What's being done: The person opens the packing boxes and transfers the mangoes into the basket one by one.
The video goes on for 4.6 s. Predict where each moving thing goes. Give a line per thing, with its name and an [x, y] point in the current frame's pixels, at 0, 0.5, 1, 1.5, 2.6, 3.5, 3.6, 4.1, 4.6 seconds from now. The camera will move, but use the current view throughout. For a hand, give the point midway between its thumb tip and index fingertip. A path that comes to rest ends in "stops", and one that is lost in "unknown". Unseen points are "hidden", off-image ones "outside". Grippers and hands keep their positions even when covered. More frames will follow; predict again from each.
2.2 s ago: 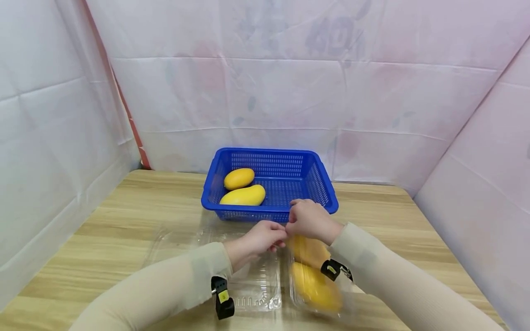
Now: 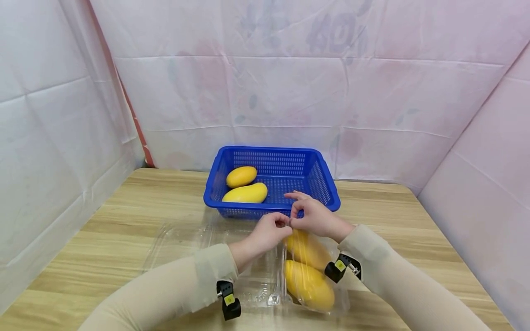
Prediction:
clear plastic clamshell box: [315, 270] [314, 270] [319, 268] [319, 266] [337, 262] [342, 265] [342, 265] [341, 269] [337, 269]
left hand: [300, 230] [301, 229] [301, 230] [292, 234] [285, 235] [288, 239] [288, 240] [286, 240] [261, 219]
right hand: [303, 225] [305, 224] [312, 217] [325, 210] [369, 205] [398, 225] [398, 228] [396, 239] [388, 246]

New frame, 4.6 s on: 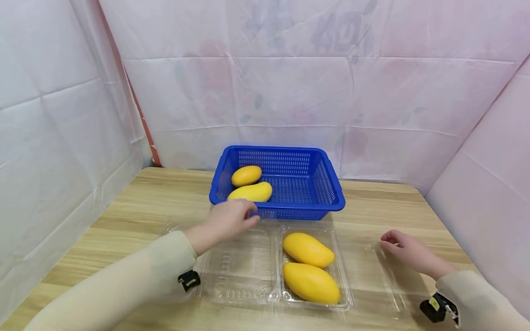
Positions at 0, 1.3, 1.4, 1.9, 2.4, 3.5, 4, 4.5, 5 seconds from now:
right hand: [394, 246] [318, 248] [317, 248] [316, 251] [316, 252] [315, 246] [316, 243] stops

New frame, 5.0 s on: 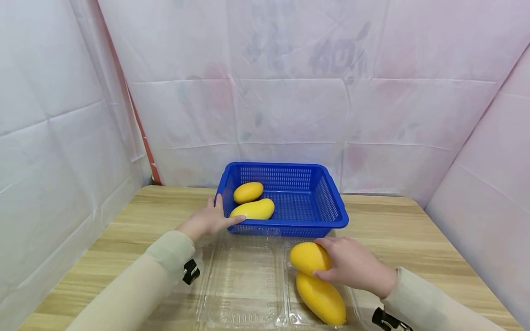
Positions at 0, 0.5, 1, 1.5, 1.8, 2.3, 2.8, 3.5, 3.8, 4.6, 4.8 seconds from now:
yellow mango: [315, 260] [315, 261] [316, 262] [315, 259] [314, 256] [313, 250] [314, 247] [315, 240] [316, 237] stops
right hand: [323, 262] [324, 263] [325, 264] [323, 262] [322, 259] [322, 255] [322, 250] [323, 242] [324, 239] stops

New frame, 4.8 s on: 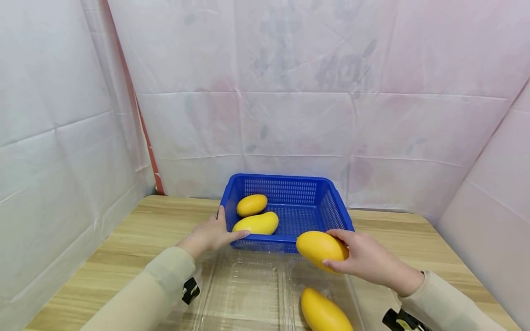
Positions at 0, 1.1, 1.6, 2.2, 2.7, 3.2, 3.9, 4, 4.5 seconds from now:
yellow mango: [323, 250] [322, 250] [321, 250] [320, 249] [319, 246] [320, 243] [319, 233] [318, 231] [319, 225]
right hand: [332, 253] [331, 253] [330, 252] [329, 249] [330, 246] [330, 243] [329, 233] [329, 231] [330, 226]

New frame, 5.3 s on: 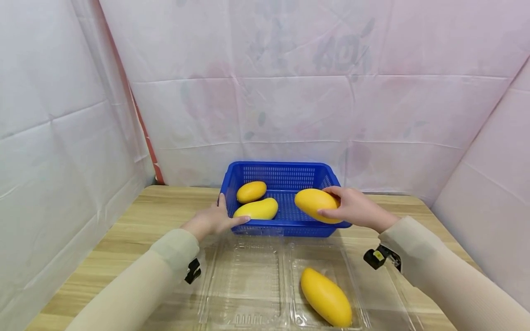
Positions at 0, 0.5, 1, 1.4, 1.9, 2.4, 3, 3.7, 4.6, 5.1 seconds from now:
yellow mango: [319, 205] [319, 201] [315, 200] [316, 199] [314, 196] [315, 194] [317, 192] [314, 189] [310, 184] [309, 179]
right hand: [329, 205] [329, 200] [325, 199] [325, 199] [324, 195] [325, 193] [326, 192] [322, 190] [319, 184] [319, 178]

